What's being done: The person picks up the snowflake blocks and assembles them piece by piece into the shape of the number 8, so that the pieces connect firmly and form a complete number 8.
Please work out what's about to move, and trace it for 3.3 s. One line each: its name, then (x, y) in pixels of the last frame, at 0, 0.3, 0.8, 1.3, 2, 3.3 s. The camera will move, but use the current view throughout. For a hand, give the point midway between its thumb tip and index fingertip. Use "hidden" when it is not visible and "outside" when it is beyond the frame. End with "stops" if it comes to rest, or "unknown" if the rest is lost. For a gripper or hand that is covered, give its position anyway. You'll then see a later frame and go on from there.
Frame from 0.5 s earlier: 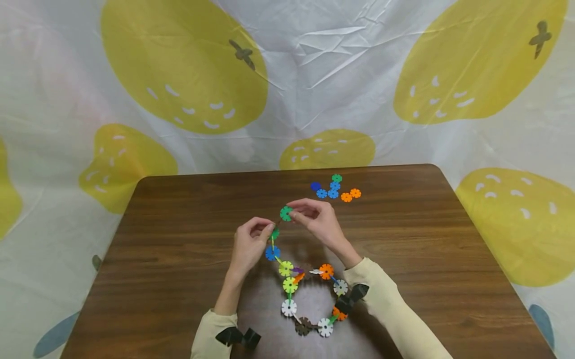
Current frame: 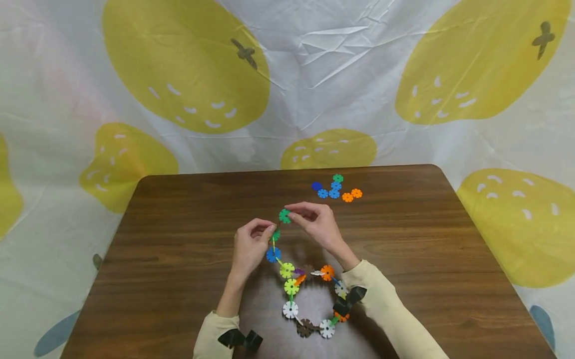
green snowflake block: (285, 216) (285, 218) (285, 219) (281, 220) (280, 221) (266, 225)
right hand: (290, 210) (291, 212) (292, 213) (290, 214) (293, 212) (345, 199)

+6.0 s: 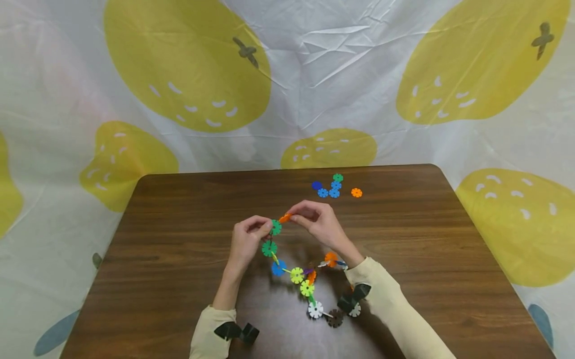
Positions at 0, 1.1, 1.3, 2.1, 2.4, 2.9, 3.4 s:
right hand: (293, 215) (289, 219) (289, 219) (290, 220) (289, 221) (303, 208) (343, 189)

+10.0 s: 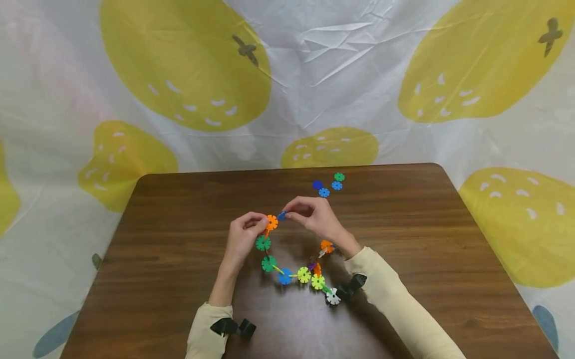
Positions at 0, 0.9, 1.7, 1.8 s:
right hand: (289, 212) (281, 218) (298, 197) (305, 192)

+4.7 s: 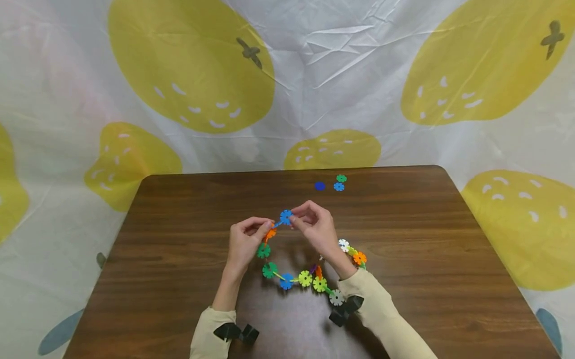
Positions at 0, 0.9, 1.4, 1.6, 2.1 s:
green snowflake block: (263, 250) (263, 253) (259, 258) (257, 263) (254, 265)
orange snowflake block: (266, 240) (265, 243) (260, 249) (258, 253) (254, 255)
orange snowflake block: (270, 233) (269, 235) (265, 240) (260, 243) (255, 245)
light blue snowflake block: (286, 217) (284, 219) (277, 224) (271, 225) (264, 225)
right hand: (294, 215) (292, 218) (286, 218) (296, 207) (340, 187)

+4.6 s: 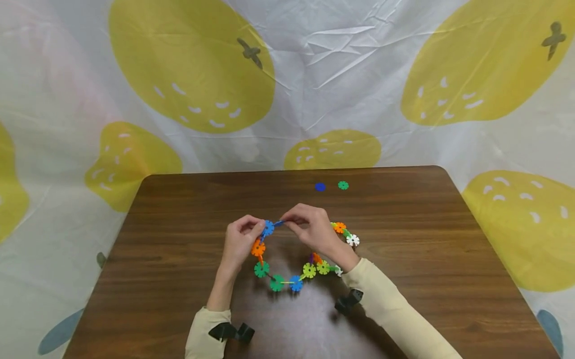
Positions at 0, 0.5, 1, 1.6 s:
right hand: (286, 221) (284, 221) (283, 223) (300, 204)

